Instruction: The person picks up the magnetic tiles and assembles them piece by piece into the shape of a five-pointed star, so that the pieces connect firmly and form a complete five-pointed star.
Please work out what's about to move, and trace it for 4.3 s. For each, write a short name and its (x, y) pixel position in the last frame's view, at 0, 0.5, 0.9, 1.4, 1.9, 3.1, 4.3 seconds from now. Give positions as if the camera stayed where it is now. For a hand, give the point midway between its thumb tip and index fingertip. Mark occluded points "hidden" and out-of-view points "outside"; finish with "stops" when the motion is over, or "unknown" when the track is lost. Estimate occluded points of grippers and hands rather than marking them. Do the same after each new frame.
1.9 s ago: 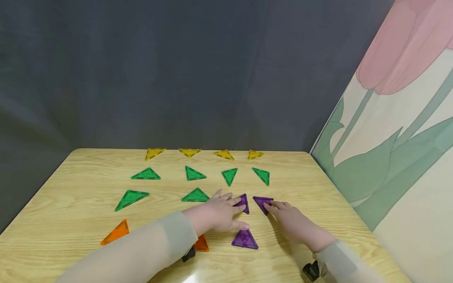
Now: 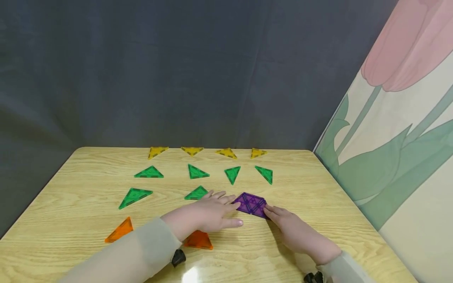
orange triangle tile: (200, 241) (209, 237) (228, 227) (240, 215) (239, 220) stops
orange triangle tile: (121, 231) (121, 231) (121, 231) (121, 231) (121, 231) (228, 256) (262, 219)
left hand: (246, 214) (205, 252) (230, 243) (245, 228) (198, 223) (230, 276) (250, 227)

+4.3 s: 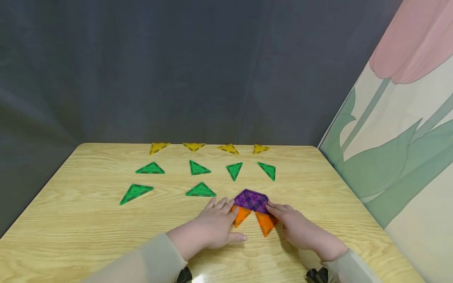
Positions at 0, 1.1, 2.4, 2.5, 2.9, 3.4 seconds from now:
green triangle tile: (135, 192) (135, 192) (179, 203) (179, 203) (178, 206) (178, 207)
green triangle tile: (201, 190) (201, 190) (188, 200) (188, 201) (186, 202) (190, 205)
left hand: (251, 225) (123, 189) (178, 206) (179, 206) (179, 209) (148, 167)
right hand: (279, 214) (225, 193) (200, 206) (199, 207) (196, 214) (209, 171)

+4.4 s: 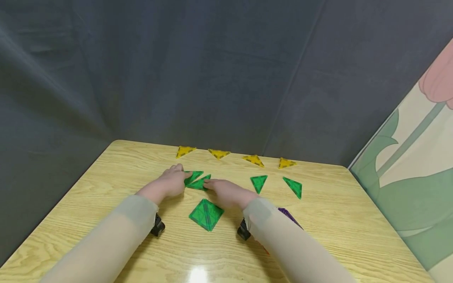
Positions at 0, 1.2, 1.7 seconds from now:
left hand: (192, 176) (193, 186) (196, 186)
right hand: (212, 190) (209, 186) (218, 177)

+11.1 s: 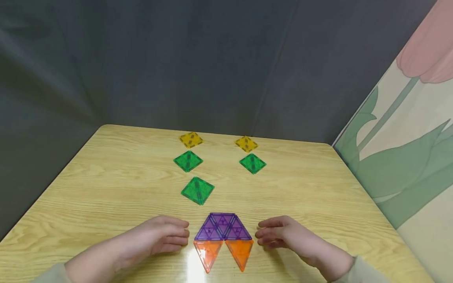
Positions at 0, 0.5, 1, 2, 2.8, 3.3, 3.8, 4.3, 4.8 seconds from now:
purple triangle tile: (209, 231) (209, 230) (209, 230) (207, 228) (208, 228) (209, 228) (212, 224) stops
orange triangle tile: (207, 252) (208, 252) (208, 252) (206, 250) (206, 249) (208, 249) (210, 246) (211, 245) (213, 242)
orange triangle tile: (241, 252) (240, 251) (240, 251) (236, 251) (234, 252) (237, 252) (238, 248) (240, 247) (236, 243)
left hand: (192, 226) (194, 228) (191, 229) (195, 231) (202, 230) (206, 231) stops
right hand: (266, 229) (265, 235) (265, 233) (260, 233) (251, 234) stops

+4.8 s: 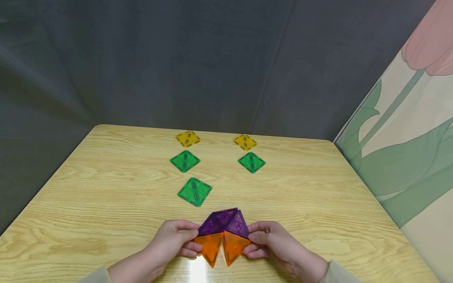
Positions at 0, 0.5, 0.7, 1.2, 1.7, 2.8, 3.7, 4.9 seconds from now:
purple triangle tile: (210, 226) (211, 223) (211, 223) (212, 219) (224, 199) stops
purple triangle tile: (226, 217) (226, 216) (226, 216) (226, 212) (235, 194) (238, 191) hidden hidden
purple triangle tile: (238, 226) (237, 225) (237, 224) (239, 220) (249, 200) (251, 198) hidden hidden
orange triangle tile: (210, 246) (213, 244) (213, 243) (217, 237) (228, 212) (234, 213) stops
orange triangle tile: (234, 246) (231, 243) (231, 243) (235, 237) (245, 212) (250, 213) stops
green triangle tile: (201, 191) (201, 191) (201, 191) (201, 191) (201, 191) (201, 191) (201, 191) (208, 185)
left hand: (205, 232) (208, 231) (207, 231) (210, 228) (223, 205) (205, 190) (181, 185) (192, 185)
right hand: (250, 236) (247, 237) (247, 238) (253, 229) (264, 209) (263, 188) (220, 182) (220, 181)

